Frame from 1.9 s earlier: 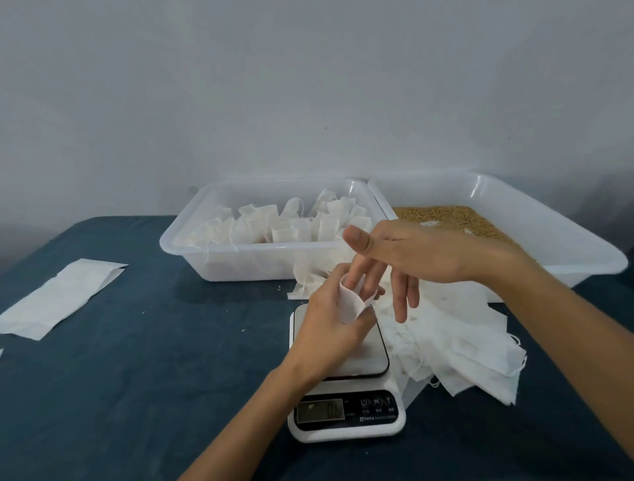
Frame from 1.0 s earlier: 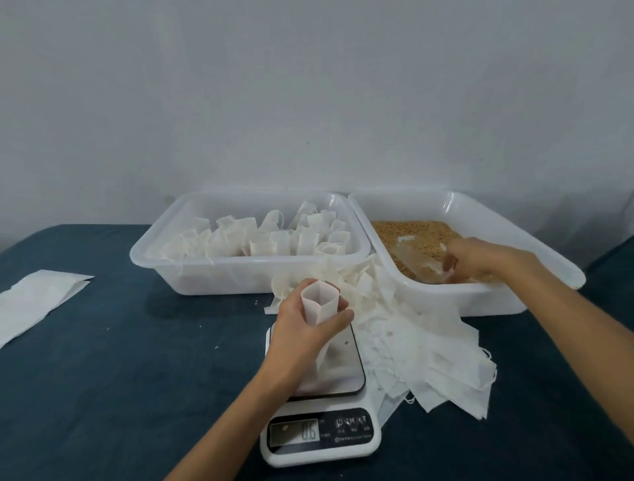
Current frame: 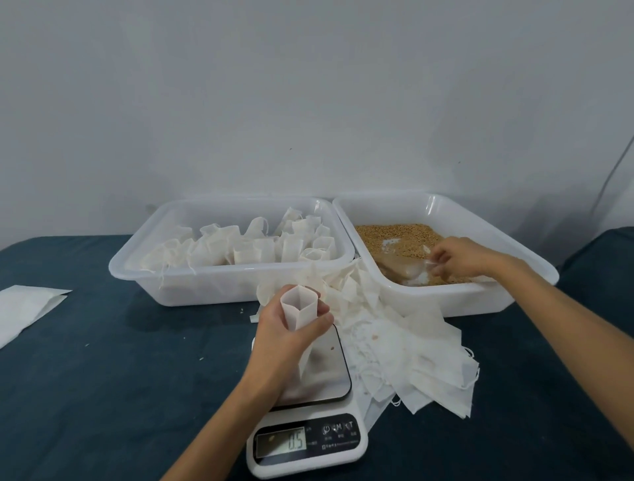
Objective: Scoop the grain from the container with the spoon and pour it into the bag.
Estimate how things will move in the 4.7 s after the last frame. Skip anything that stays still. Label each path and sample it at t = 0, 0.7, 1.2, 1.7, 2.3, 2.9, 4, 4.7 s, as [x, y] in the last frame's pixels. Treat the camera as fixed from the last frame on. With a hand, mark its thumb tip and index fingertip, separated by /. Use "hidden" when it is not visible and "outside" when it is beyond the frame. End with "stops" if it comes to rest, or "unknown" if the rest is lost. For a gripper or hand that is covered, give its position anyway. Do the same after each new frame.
clear plastic scoop: [401, 266] [385, 251] [355, 271] [345, 272] stops
left hand: [331, 318]/[318, 307] [337, 318]/[321, 306] [336, 320]/[323, 309] [336, 318]/[324, 296] [334, 319]/[320, 295] [334, 319]/[318, 292] [335, 314]/[314, 286] [333, 314]/[316, 292]
right hand: [434, 272]/[433, 268] [420, 262]/[411, 255] [400, 255]/[379, 245] [396, 241]/[370, 228] [395, 239]/[369, 226] [396, 237]/[370, 225] [395, 237]/[369, 225] [393, 259]/[377, 252]

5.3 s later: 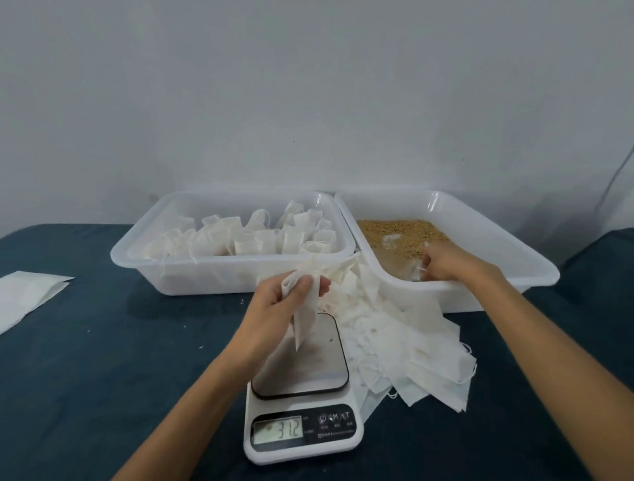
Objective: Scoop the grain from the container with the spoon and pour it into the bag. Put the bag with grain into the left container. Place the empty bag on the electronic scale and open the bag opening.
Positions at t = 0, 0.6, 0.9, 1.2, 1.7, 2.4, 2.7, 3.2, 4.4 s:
white drawstring filter bag: [302, 307] [271, 238] [275, 238] stops
white drawstring filter bag: hidden [327, 281] [329, 280] [318, 275] [296, 274] [320, 292] [313, 295] [312, 294] [310, 303]
left hand: [307, 273]/[327, 285] [268, 213]/[282, 224] [266, 209]/[271, 212] [261, 279]/[257, 294] [252, 254]/[254, 270] [301, 289]/[304, 290] [296, 289]/[293, 301] [290, 293]/[291, 308] [307, 313]/[308, 312]
right hand: [424, 277]/[427, 271] [343, 264]/[342, 274] [348, 268]/[347, 277] [344, 270]/[342, 280] [324, 285]/[321, 286] [340, 277]/[339, 274] [317, 291]/[327, 291] [332, 280]/[339, 272] [297, 318]/[316, 322]

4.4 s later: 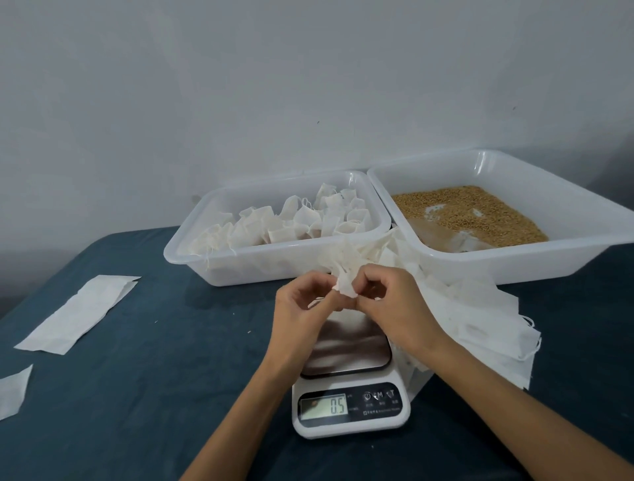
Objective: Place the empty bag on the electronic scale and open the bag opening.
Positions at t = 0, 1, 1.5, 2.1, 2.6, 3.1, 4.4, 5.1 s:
white drawstring filter bag: [345, 283] [341, 289] [333, 275] [340, 269] [342, 272] [344, 277] [338, 301] [332, 300]
left hand: [344, 293]/[344, 292] [327, 283]/[323, 281] [313, 276]/[319, 263] [310, 278]/[317, 261] [311, 274]/[321, 262] [369, 307]/[344, 256] [363, 289]/[357, 269] [360, 287]/[351, 265]
right hand: [334, 298]/[352, 301] [350, 268]/[352, 280] [356, 263]/[354, 275] [358, 261]/[359, 280] [355, 266]/[363, 293] [354, 252]/[377, 282] [489, 249]/[487, 247] [471, 229]/[482, 232]

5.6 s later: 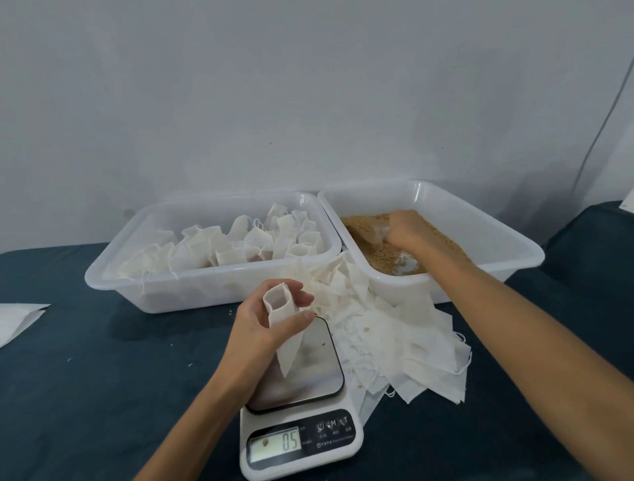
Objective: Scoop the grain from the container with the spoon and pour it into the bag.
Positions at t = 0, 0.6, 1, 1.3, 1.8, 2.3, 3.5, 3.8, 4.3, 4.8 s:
clear plastic scoop: [368, 231] [385, 228] [343, 250] [334, 271] [335, 265] [338, 266] [333, 270] stops
left hand: [311, 314]/[302, 292] [314, 317]/[304, 293] [317, 319]/[307, 297] [314, 320]/[306, 293] [321, 323]/[306, 305] [322, 323]/[311, 298] [320, 322]/[312, 288] [319, 323]/[310, 283] [318, 324]/[307, 278] [318, 325]/[308, 278]
right hand: [390, 237]/[397, 241] [407, 242]/[416, 243] [373, 261]/[367, 256] [373, 264]/[357, 251] [371, 242]/[350, 225] [374, 240]/[354, 222] [369, 241]/[347, 225] stops

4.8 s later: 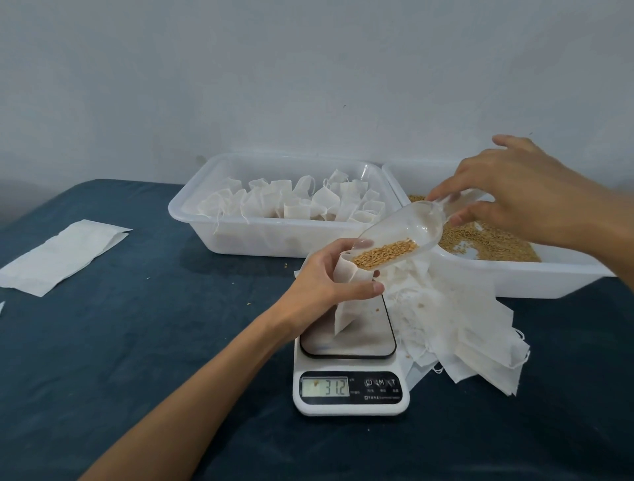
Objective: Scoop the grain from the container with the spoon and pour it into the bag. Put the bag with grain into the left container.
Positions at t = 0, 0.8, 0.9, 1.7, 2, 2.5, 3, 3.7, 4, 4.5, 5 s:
clear plastic scoop: [399, 238] [398, 243] [399, 243] [397, 243] [398, 243] [396, 241] [399, 240] [395, 231] [394, 232] [398, 231] [472, 208]
white drawstring filter bag: [350, 291] [349, 292] [349, 292] [346, 293] [346, 293] [353, 294] [347, 292] [343, 289] [345, 290] [342, 291] [315, 214]
left hand: [381, 289]/[375, 243] [381, 288]/[374, 244] [382, 288]/[376, 243] [382, 285]/[376, 241] [383, 285]/[372, 235] [386, 295]/[375, 239] [383, 294]/[373, 241] [375, 280]/[369, 246] [377, 288]/[369, 251] [364, 267]/[370, 258] [314, 173]/[341, 181]
right hand: [447, 214]/[426, 193] [444, 223]/[426, 202] [444, 225]/[426, 204] [444, 223]/[428, 205] [447, 223]/[429, 203] [444, 233]/[437, 222] [446, 234]/[439, 224] [447, 233]/[437, 220] [446, 233]/[437, 218] [446, 233]/[437, 219] [486, 229]/[497, 233]

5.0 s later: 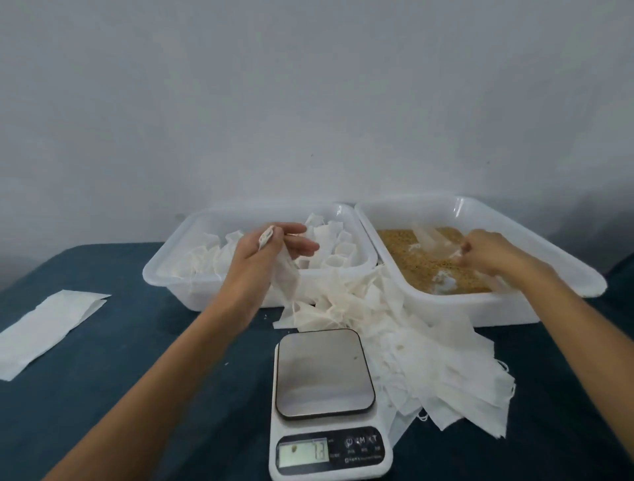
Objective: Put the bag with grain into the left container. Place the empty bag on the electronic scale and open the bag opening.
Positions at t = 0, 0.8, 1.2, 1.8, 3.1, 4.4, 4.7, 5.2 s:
clear plastic scoop: [436, 243] [436, 271] stops
white drawstring filter bag: [281, 268] [285, 249] [279, 246] stops
white drawstring filter bag: hidden hidden [371, 284] [356, 284] [328, 308] [325, 314] [325, 313] [325, 306]
left hand: [276, 229]/[303, 234] [278, 246]/[299, 245] [286, 219]/[281, 208] [328, 275]/[335, 273] [322, 293]/[324, 286] [330, 309]/[325, 310] [333, 312]/[320, 318] [342, 309]/[322, 279]
right hand: [456, 260]/[466, 262] [378, 247]/[375, 254] [380, 255]/[376, 258] [376, 256]/[372, 261] [339, 289]/[349, 307] [325, 307]/[333, 296] [327, 305]/[345, 305] [333, 296]/[337, 301]

